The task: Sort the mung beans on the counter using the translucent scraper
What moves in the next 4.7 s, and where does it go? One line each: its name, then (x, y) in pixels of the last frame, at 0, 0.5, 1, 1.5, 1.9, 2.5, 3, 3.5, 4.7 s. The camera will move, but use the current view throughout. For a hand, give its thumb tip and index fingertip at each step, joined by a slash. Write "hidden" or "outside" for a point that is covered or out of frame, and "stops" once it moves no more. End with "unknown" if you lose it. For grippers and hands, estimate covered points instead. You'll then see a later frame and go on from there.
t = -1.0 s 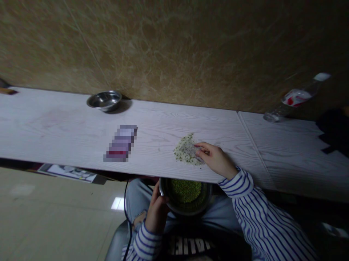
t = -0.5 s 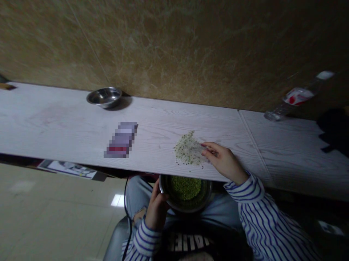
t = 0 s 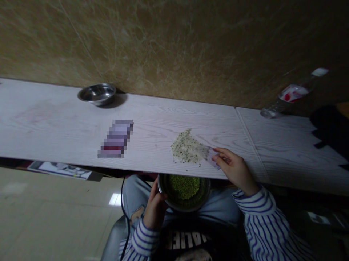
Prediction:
translucent plastic scraper: (212, 157) (223, 155) (217, 152) (209, 160) (222, 161) (209, 166) (217, 172) (212, 173) (199, 171)
steel bowl of mung beans: (184, 191) (186, 192) (185, 191) (189, 192) (190, 192) (192, 193) (191, 193) (190, 193) (186, 192)
left hand: (165, 193)/(162, 174) (167, 192)/(165, 175) (167, 191)/(165, 174) (170, 192)/(168, 174) (172, 192)/(170, 175) (173, 193)/(171, 175) (173, 194)/(171, 176) (172, 194)/(170, 176) (167, 193)/(165, 175)
right hand: (213, 156)/(211, 150) (227, 156)/(226, 150) (221, 153)/(220, 148) (213, 161)/(210, 155) (228, 163)/(226, 157) (214, 169)/(212, 163) (227, 177)/(224, 171) (222, 178)/(217, 171) (210, 175)/(205, 168)

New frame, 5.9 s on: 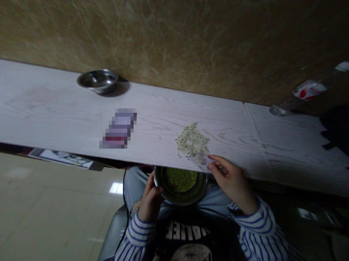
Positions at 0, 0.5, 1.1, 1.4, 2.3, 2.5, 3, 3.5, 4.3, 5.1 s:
translucent plastic scraper: (201, 161) (201, 160) (199, 158) (200, 158) (190, 156) (187, 157) (182, 163) (187, 152) (205, 159) (211, 135)
steel bowl of mung beans: (181, 183) (180, 183) (179, 183) (180, 183) (174, 183) (173, 183) (174, 184) (177, 185) (182, 186) (184, 187)
left hand: (162, 187)/(159, 168) (161, 187)/(158, 168) (160, 186)/(158, 168) (159, 187)/(157, 168) (154, 187)/(152, 168) (154, 187)/(152, 168) (154, 189)/(153, 170) (157, 188)/(155, 170) (162, 186)/(160, 169) (164, 187)/(164, 169)
right hand: (210, 164)/(205, 156) (209, 163)/(204, 156) (207, 162)/(203, 155) (208, 163)/(204, 155) (199, 159)/(194, 152) (197, 158)/(192, 152) (193, 164)/(187, 157) (197, 154)/(191, 148) (213, 156)/(205, 152) (217, 136)/(214, 130)

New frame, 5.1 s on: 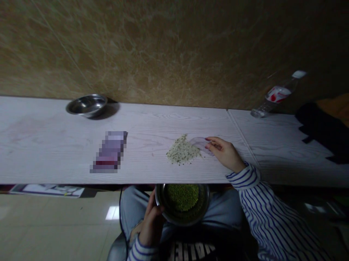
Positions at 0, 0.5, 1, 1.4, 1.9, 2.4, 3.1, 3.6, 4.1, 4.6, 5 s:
translucent plastic scraper: (201, 145) (201, 147) (193, 151) (192, 150) (184, 152) (189, 160) (191, 172) (192, 169) (187, 169) (187, 170) (185, 163)
steel bowl of mung beans: (182, 202) (182, 202) (182, 202) (182, 202) (181, 201) (181, 201) (181, 201) (179, 201) (176, 200) stops
left hand: (162, 205)/(159, 186) (162, 205)/(159, 186) (162, 206)/(159, 186) (161, 208)/(159, 187) (160, 208)/(157, 187) (161, 208)/(157, 187) (160, 207)/(156, 187) (160, 207)/(156, 187) (156, 207)/(153, 188) stops
right hand: (206, 145)/(203, 139) (204, 147)/(201, 143) (196, 153)/(193, 147) (196, 152)/(192, 146) (189, 152)/(183, 147) (197, 160)/(190, 154) (201, 173)/(195, 167) (200, 169)/(194, 164) (195, 170)/(190, 163) (195, 171)/(190, 165) (191, 164)/(187, 158)

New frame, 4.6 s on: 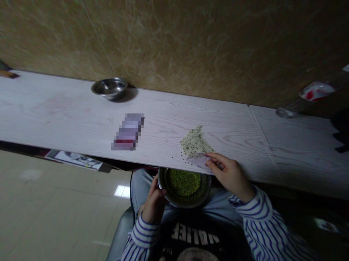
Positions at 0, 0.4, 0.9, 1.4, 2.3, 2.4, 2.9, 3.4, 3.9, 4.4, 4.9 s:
translucent plastic scraper: (199, 160) (198, 153) (193, 154) (194, 151) (182, 151) (180, 153) (184, 154) (180, 161) (171, 156) (183, 159) (222, 162)
steel bowl of mung beans: (184, 186) (183, 185) (182, 185) (181, 185) (177, 185) (176, 185) (177, 187) (181, 187) (165, 185) (162, 192) (179, 196)
left hand: (165, 189)/(163, 171) (164, 188)/(162, 171) (163, 188)/(161, 171) (162, 188)/(160, 171) (157, 189)/(156, 171) (156, 190)/(155, 171) (157, 190)/(156, 171) (160, 192)/(159, 172) (145, 195)/(143, 177) (144, 206)/(141, 187) (159, 202)/(157, 186)
right hand: (208, 161)/(203, 155) (204, 154)/(200, 148) (202, 155)/(198, 149) (202, 153)/(198, 147) (191, 151)/(185, 146) (189, 152)/(183, 147) (193, 154)/(188, 149) (189, 163)/(185, 157) (179, 156)/(174, 150) (191, 160)/(187, 152) (228, 162)/(225, 154)

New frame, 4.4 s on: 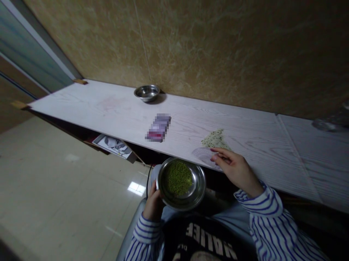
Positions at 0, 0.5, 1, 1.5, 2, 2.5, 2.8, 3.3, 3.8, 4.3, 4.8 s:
translucent plastic scraper: (204, 155) (243, 162) (262, 163) (256, 159) (256, 153) (251, 148) (240, 145) (227, 156) (218, 147) (221, 140) (227, 134)
steel bowl of mung beans: (181, 183) (196, 190) (204, 191) (205, 185) (204, 185) (204, 186) (206, 187) stops
left hand: (165, 191)/(163, 176) (178, 190)/(176, 178) (187, 184)/(184, 174) (189, 178)/(187, 168) (187, 177)/(183, 168) (188, 179)/(183, 170) stops
right hand: (212, 156)/(208, 150) (249, 162)/(246, 155) (266, 162)/(263, 157) (261, 159)/(260, 156) (258, 150)/(262, 150) (253, 149)/(253, 146) (245, 144)/(242, 140) (235, 157)/(229, 153) (227, 145)/(220, 142) (229, 138)/(223, 135) (234, 133)/(228, 131)

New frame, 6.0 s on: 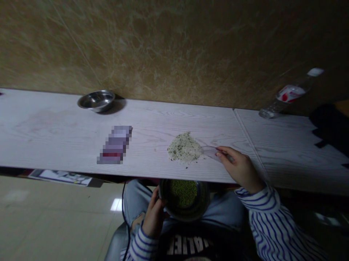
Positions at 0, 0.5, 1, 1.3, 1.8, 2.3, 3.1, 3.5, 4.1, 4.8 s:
translucent plastic scraper: (212, 153) (217, 163) (203, 169) (206, 172) (208, 170) (205, 168) (204, 170) (201, 172) (204, 168) (202, 168)
right hand: (218, 153)/(214, 150) (224, 164)/(221, 159) (213, 171)/(209, 166) (216, 175)/(212, 170) (217, 173)/(213, 168) (214, 170)/(211, 165) (213, 172)/(209, 167) (210, 173)/(206, 168) (211, 170)/(208, 164) (209, 169)/(206, 164)

